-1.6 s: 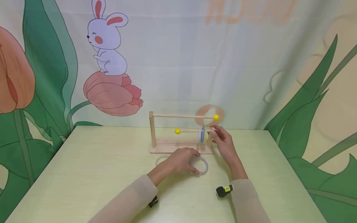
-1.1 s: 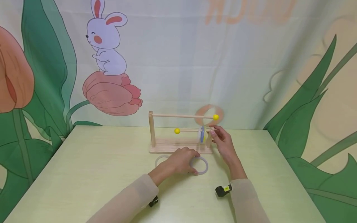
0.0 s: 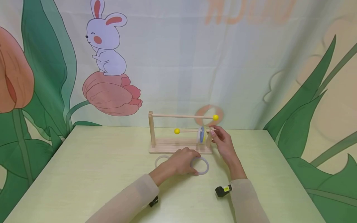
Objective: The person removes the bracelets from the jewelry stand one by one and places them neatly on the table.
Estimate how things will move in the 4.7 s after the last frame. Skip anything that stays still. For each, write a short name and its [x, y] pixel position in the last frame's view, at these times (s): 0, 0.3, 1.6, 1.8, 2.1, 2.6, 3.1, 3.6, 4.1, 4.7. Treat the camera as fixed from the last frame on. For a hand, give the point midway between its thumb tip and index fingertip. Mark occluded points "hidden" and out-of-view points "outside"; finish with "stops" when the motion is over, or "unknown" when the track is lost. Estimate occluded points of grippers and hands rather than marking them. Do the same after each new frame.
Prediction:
left hand: [198, 161] [198, 161] [195, 142] [197, 137] [198, 133] stops

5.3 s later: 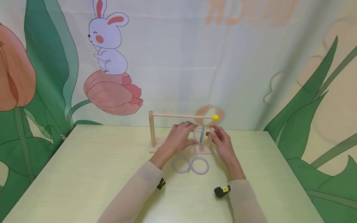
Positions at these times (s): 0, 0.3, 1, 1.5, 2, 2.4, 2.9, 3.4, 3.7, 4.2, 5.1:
translucent white bangle: [195, 135] [191, 134] [180, 135] [173, 138] [166, 152] [165, 166] [167, 174] [167, 176] [165, 177] [162, 178] [160, 180]
left hand: [197, 132] [193, 131] [182, 131] [175, 135] [169, 146] [168, 158] [168, 167] [169, 169] [167, 169] [162, 172] [160, 175]

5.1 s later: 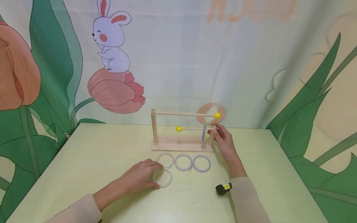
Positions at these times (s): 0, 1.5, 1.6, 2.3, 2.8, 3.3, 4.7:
left hand: [163, 172] [190, 139] [193, 135] [201, 128] stops

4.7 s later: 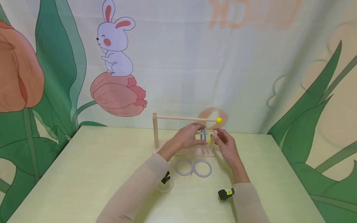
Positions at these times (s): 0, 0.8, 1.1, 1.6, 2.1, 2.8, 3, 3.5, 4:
blue bangle: [204, 136] [192, 135] [188, 134] [183, 134] [180, 136] [178, 140] [178, 141] [176, 144] [176, 151]
left hand: [204, 133] [193, 133] [190, 131] [185, 132] [181, 133] [179, 136] [178, 138] [177, 140] [176, 146]

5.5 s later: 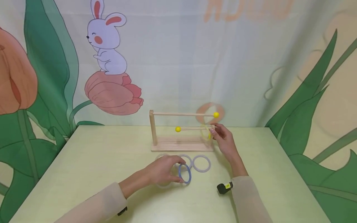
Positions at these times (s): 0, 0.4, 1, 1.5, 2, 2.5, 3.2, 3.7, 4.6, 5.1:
left hand: [184, 168] [182, 170] [181, 172] [180, 173] [180, 173] [180, 173] [181, 173] [188, 161] [203, 130] [206, 128]

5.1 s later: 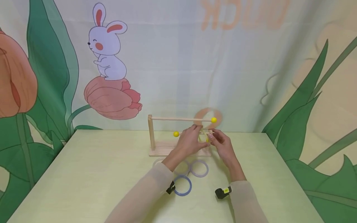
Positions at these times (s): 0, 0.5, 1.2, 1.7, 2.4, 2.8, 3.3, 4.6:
translucent yellow bangle: [204, 137] [204, 137] [204, 136] [197, 136] [183, 134] [178, 135] [175, 137] [181, 158]
left hand: [203, 133] [204, 134] [204, 134] [198, 133] [184, 132] [178, 132] [176, 134] [181, 152]

